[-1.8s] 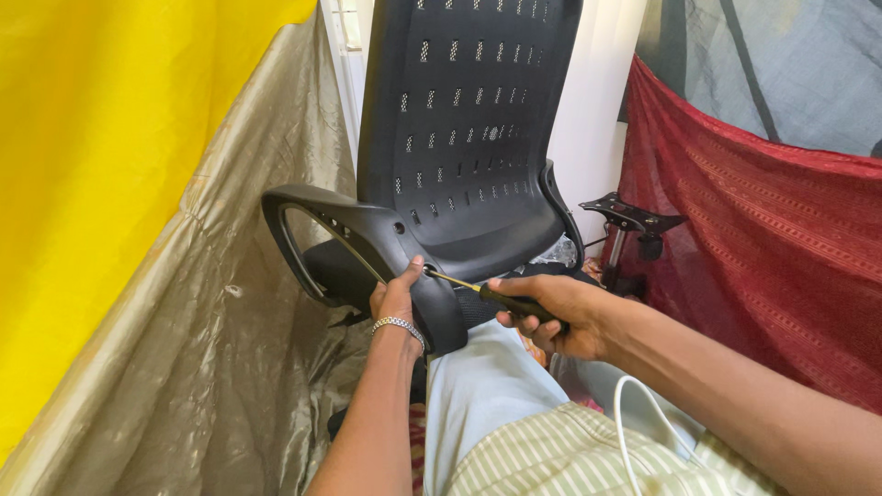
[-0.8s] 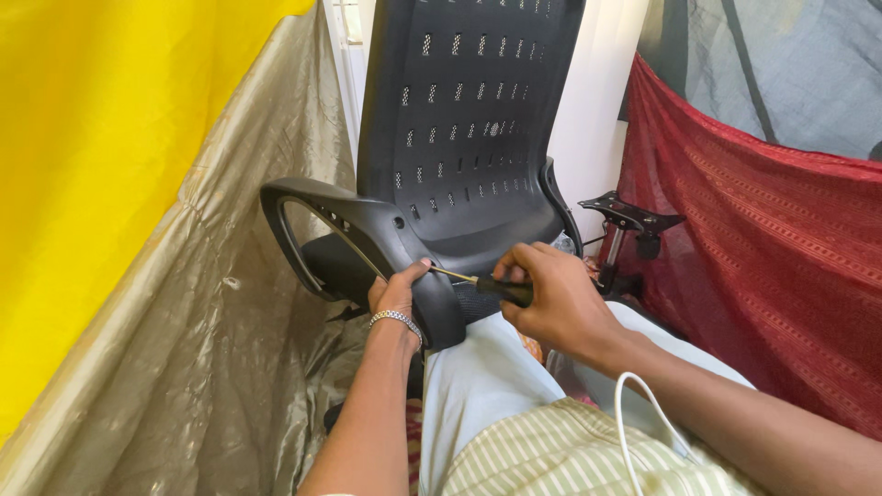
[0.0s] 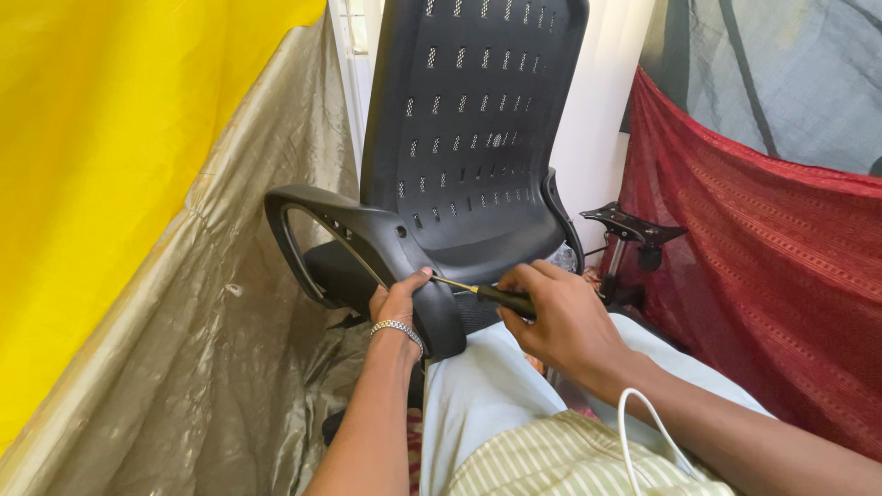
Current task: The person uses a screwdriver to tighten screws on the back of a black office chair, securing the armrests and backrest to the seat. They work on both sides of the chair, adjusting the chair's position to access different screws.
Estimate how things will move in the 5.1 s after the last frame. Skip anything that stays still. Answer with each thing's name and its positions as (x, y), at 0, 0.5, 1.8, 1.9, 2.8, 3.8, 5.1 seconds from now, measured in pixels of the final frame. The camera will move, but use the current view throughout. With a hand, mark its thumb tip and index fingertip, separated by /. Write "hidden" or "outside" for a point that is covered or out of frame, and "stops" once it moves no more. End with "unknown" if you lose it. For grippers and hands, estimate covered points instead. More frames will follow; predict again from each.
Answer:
left hand: (426, 271)/(414, 272) (412, 256)/(410, 267) (418, 261)/(411, 268) (421, 265)/(411, 269) (427, 268)/(415, 263) (398, 250)/(419, 267) (429, 268)/(416, 265)
right hand: (504, 311)/(508, 288) (493, 313)/(509, 296) (509, 275)/(501, 287) (489, 290)/(503, 297) (506, 306)/(514, 279) (500, 296)/(496, 310) (507, 296)/(513, 293)

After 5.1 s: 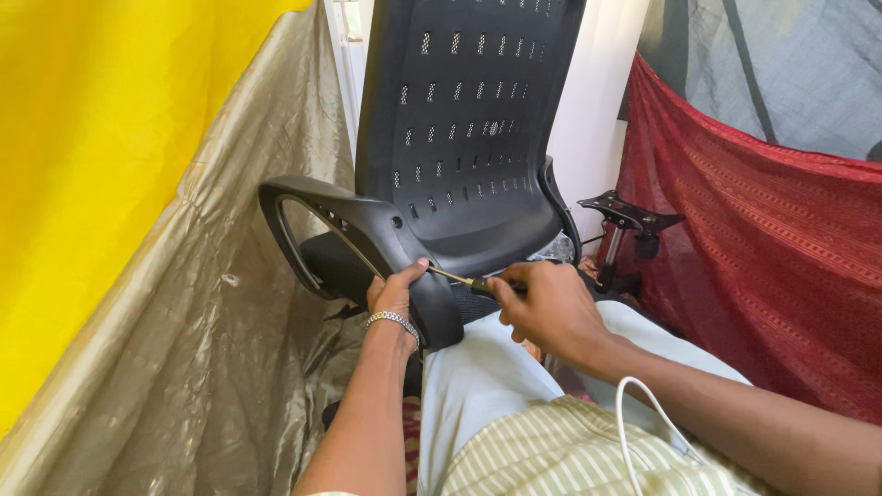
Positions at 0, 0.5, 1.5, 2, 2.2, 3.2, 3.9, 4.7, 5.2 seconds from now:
left hand: (424, 261)/(411, 259) (421, 262)/(409, 259) (398, 246)/(415, 256) (400, 248)/(417, 258) (408, 254)/(409, 262) (419, 261)/(419, 271) (414, 269)/(415, 276) (423, 263)/(411, 271) (417, 260)/(411, 272)
right hand: (503, 288)/(509, 286) (504, 293)/(507, 267) (497, 271)/(495, 293) (490, 284)/(498, 270) (492, 279)/(506, 287) (506, 289)/(526, 260) (502, 293)/(517, 288) (488, 277)/(491, 292) (485, 311)/(482, 277)

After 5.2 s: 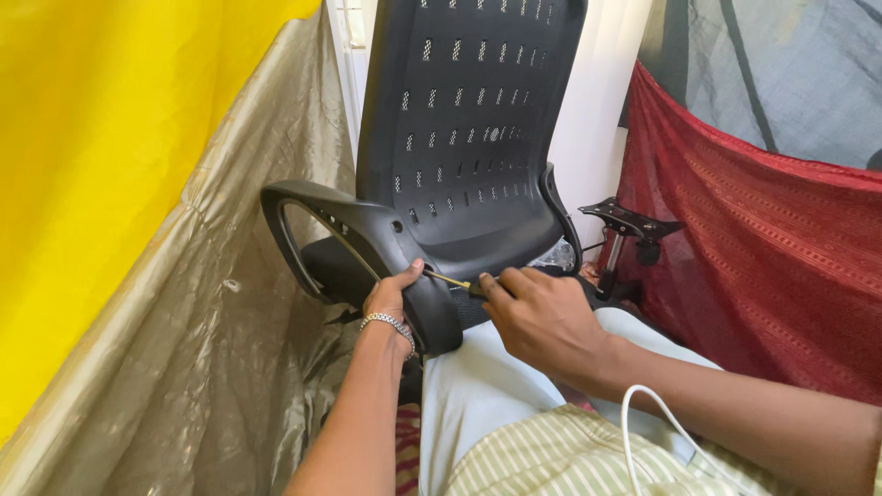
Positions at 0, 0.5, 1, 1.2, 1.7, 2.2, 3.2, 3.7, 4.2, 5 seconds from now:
left hand: (420, 261)/(414, 273) (423, 268)/(421, 279) (421, 256)/(424, 272) (423, 262)/(422, 277) (422, 262)/(422, 273) (418, 266)/(420, 274) (415, 243)/(424, 262) (413, 257)/(419, 273) (414, 254)/(421, 272) (413, 250)/(420, 267)
right hand: (486, 311)/(484, 278) (496, 283)/(487, 305) (509, 298)/(505, 274) (507, 305)/(506, 281) (506, 309)/(516, 289) (490, 282)/(483, 291) (494, 313)/(497, 288) (491, 310)/(496, 286) (508, 298)/(501, 269) (502, 308)/(499, 281)

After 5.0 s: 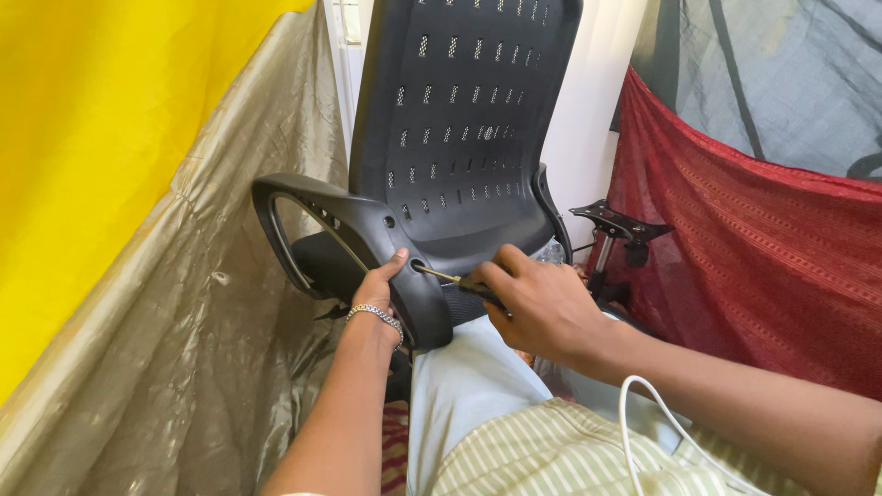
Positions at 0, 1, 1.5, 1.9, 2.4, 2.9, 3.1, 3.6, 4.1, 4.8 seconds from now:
black-handled screwdriver: (473, 285) (464, 282) (475, 285) (468, 280) (476, 286) (455, 283) (463, 287) (469, 291) (450, 274) (466, 287)
left hand: (404, 250)/(411, 267) (405, 248)/(412, 262) (404, 250)/(412, 264) (405, 252)/(411, 264) (404, 254)/(410, 270) (387, 237)/(401, 268) (393, 237)/(399, 275) (402, 241)/(400, 277) (404, 245)/(412, 261) (402, 252)/(403, 267)
right hand: (492, 308)/(490, 280) (481, 303)/(478, 278) (478, 281)/(476, 287) (491, 297)/(481, 274) (476, 285)/(480, 285) (486, 306)/(454, 275) (476, 303)/(455, 274) (472, 282)/(474, 292) (493, 294)/(458, 268) (472, 278)/(476, 290)

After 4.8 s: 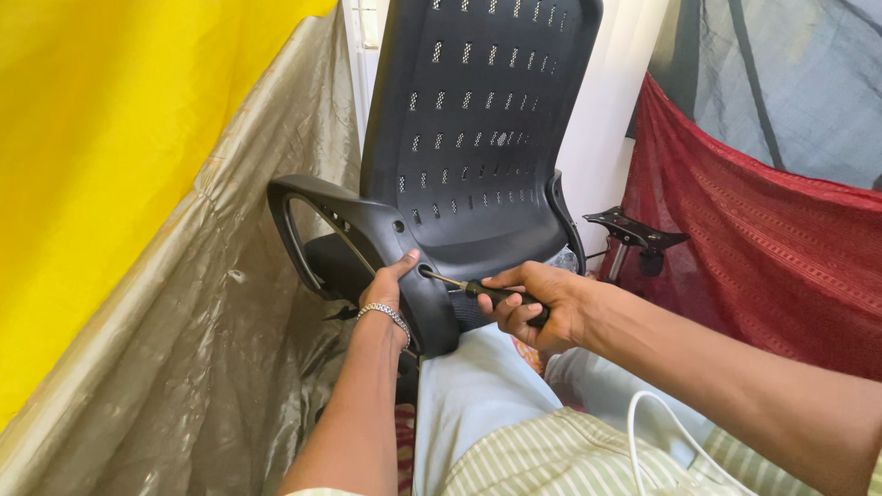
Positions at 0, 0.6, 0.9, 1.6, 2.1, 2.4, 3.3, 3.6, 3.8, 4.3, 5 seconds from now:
black-handled screwdriver: (480, 289) (473, 281) (477, 291) (484, 283) (498, 225) (512, 235) (571, 246) (569, 255) (577, 252) (604, 256) (585, 261)
black office chair: (451, 187) (450, 183) (456, 182) (447, 186) (451, 194) (451, 194) (435, 196) (417, 196) (437, 197) (465, 199) (448, 205)
left hand: (416, 252)/(416, 267) (412, 249)/(419, 265) (417, 245)/(415, 270) (372, 253)/(350, 273) (436, 188)/(516, 215) (437, 207)/(487, 234) (527, 257)/(537, 266) (494, 231)/(513, 261) (483, 230)/(507, 254) (514, 250)/(518, 282) (507, 251)/(535, 282)
right hand: (485, 280)/(489, 292) (481, 300)/(478, 280) (480, 300)/(483, 300) (471, 290)/(497, 306) (499, 254)/(501, 242) (502, 267)/(496, 257) (543, 252)/(546, 266) (549, 255)/(542, 261) (557, 260)/(553, 253) (574, 257)/(586, 261) (557, 268)/(563, 273)

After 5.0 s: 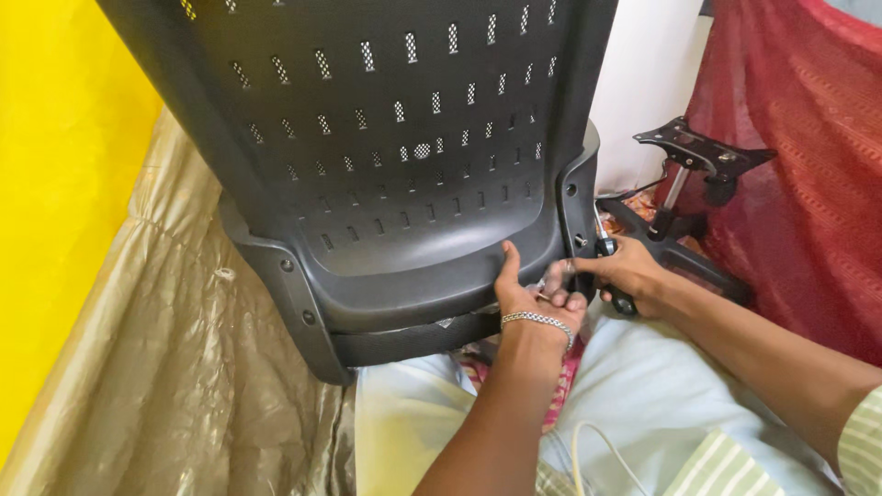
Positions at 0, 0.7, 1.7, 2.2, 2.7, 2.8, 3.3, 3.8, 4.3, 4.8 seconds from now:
black-handled screwdriver: (606, 251) (650, 252) (650, 248) (633, 253) (639, 266) (638, 265) (646, 263) (625, 250) (604, 253) (586, 244)
black office chair: (407, 204) (424, 195) (419, 201) (406, 200) (406, 200) (406, 200) (406, 200) (418, 204) (427, 203) (422, 191)
metal screw: (580, 242) (580, 242) (619, 272) (588, 310) (582, 297) (583, 293) hidden hidden hidden hidden
handful of metal screws: (543, 296) hidden hidden (569, 275) (565, 264) (567, 262) (570, 283) hidden hidden hidden
left hand: (499, 245)/(538, 281) (563, 250)/(583, 271) (585, 253)/(578, 262) (567, 252)/(588, 242) (564, 257)/(580, 235) (569, 254)/(584, 232) (552, 272)/(565, 261) (477, 293)/(482, 292) (445, 297)/(450, 301) (431, 277)/(438, 284)
right hand: (566, 263)/(578, 265) (591, 275)/(613, 276) (614, 270)/(630, 274) (595, 280)/(591, 266) (598, 284)/(592, 276) (599, 283)/(592, 274) (608, 269)/(607, 271) (578, 263)/(610, 254) (584, 261)/(589, 262) (558, 256)/(569, 256)

